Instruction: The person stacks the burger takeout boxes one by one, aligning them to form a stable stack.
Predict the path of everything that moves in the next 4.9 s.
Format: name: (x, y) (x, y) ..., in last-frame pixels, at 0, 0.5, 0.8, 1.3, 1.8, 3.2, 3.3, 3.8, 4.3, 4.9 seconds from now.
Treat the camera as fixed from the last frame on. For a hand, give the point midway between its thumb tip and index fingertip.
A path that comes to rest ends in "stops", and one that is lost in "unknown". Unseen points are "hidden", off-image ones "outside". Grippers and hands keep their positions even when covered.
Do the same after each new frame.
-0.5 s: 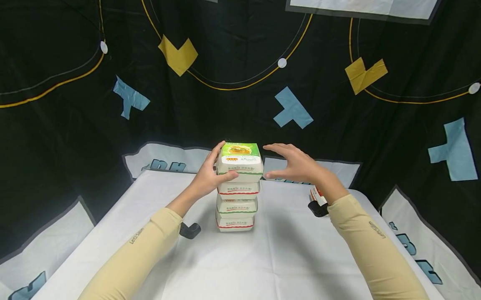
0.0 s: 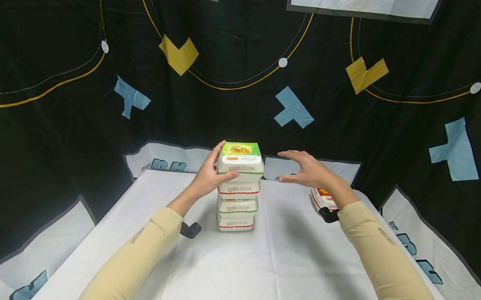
right hand: (272, 167) (281, 171) (286, 176) (292, 180) (298, 183) (314, 192) (314, 192) (315, 196) (314, 199) (314, 201)

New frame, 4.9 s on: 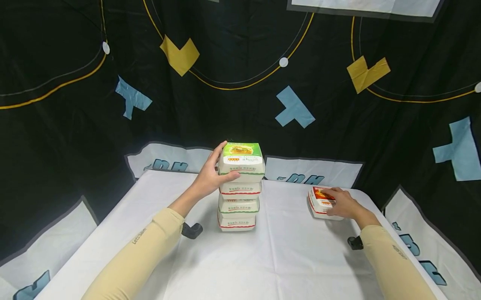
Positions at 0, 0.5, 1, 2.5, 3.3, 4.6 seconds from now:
red and white burger box: (326, 203) (324, 204) (323, 204) (321, 203) (316, 192) (306, 179)
right hand: (315, 201) (316, 203) (315, 204) (311, 200) (308, 190) (299, 180)

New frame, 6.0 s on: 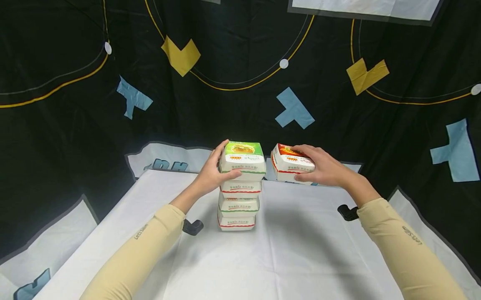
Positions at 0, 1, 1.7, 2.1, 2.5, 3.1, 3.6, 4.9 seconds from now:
red and white burger box: (292, 163) (287, 146) (275, 141) (268, 139) (261, 139) (252, 137) (247, 138) (247, 138)
right hand: (287, 162) (281, 146) (268, 141) (262, 140) (255, 139) (246, 137) stops

